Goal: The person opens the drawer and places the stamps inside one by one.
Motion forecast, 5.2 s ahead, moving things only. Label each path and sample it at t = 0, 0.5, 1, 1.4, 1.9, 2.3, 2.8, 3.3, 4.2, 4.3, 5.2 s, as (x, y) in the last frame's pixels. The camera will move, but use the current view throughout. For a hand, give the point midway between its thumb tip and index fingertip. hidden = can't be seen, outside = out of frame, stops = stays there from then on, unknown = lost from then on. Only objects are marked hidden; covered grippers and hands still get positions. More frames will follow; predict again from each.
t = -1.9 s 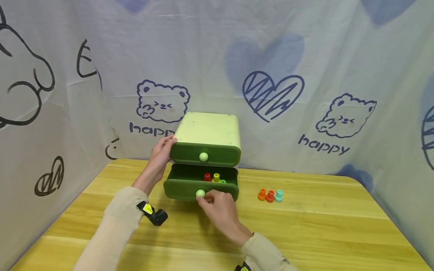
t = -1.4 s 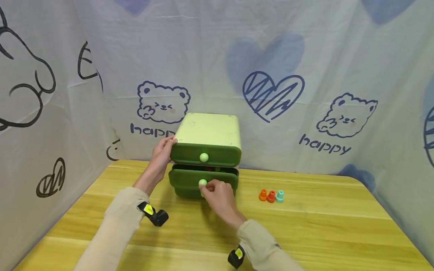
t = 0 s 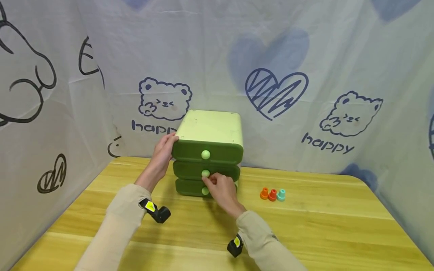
green drawer with round knob: (202, 188) (203, 187) (203, 187) (204, 187) (204, 189) (203, 192) (203, 196) (202, 202) (202, 209) stops
right hand: (205, 178) (206, 193) (205, 194) (204, 194) (202, 198) (201, 202) (199, 210) (197, 219) (194, 236) (194, 237) (263, 185)

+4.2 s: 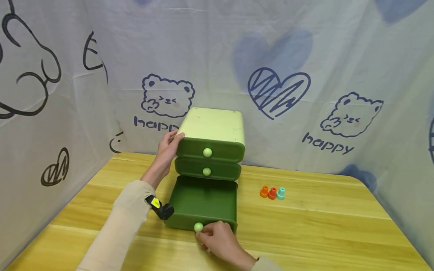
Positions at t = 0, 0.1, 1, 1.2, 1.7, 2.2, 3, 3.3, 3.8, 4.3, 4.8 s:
light blue stamp: (281, 193) (281, 193) (281, 193) (281, 193) (281, 193) (281, 193) (283, 192) (282, 193) (275, 193) (264, 196) (252, 196)
right hand: (195, 232) (195, 233) (264, 183) (274, 179) (276, 181) (276, 187) (278, 187) (277, 187) (269, 188) (258, 190) (248, 191)

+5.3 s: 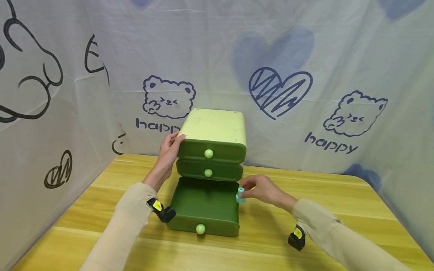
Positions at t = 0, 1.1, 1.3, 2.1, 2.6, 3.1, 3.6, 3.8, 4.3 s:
light blue stamp: (241, 195) (215, 205) (213, 203) (208, 203) stops
right hand: (237, 190) (213, 200) (211, 198) (207, 197) (217, 190) (257, 179) (278, 182) (276, 184) (272, 187)

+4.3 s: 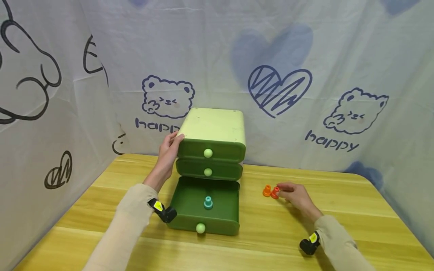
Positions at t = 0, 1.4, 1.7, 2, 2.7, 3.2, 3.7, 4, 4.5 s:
red stamp: (275, 193) (272, 196) (266, 199) (262, 199) (254, 199) (246, 195) (236, 197) (230, 201) (224, 203)
right hand: (272, 186) (268, 190) (263, 193) (259, 193) (250, 193) (242, 190) (232, 192) (227, 195) (222, 197)

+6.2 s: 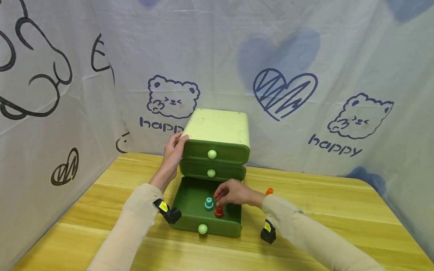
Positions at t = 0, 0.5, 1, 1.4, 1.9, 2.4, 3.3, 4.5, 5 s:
orange stamp: (269, 191) (269, 191) (269, 191) (269, 191) (269, 193) (269, 194) (269, 198) (251, 194) (244, 193)
right hand: (215, 199) (230, 186) (255, 177) (267, 177) (267, 184) (265, 188) (265, 191) (248, 188) (241, 188)

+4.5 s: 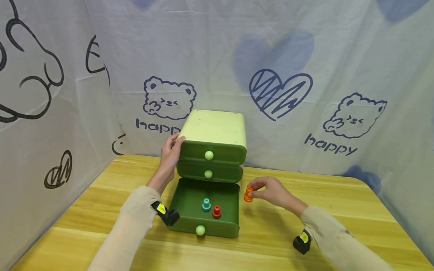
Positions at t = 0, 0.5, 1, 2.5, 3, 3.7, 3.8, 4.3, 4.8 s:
orange stamp: (248, 194) (241, 193) (233, 194) (219, 202) stops
right hand: (245, 189) (238, 188) (230, 189) (219, 196) (218, 193) (204, 229) (203, 231) (201, 234) (201, 216)

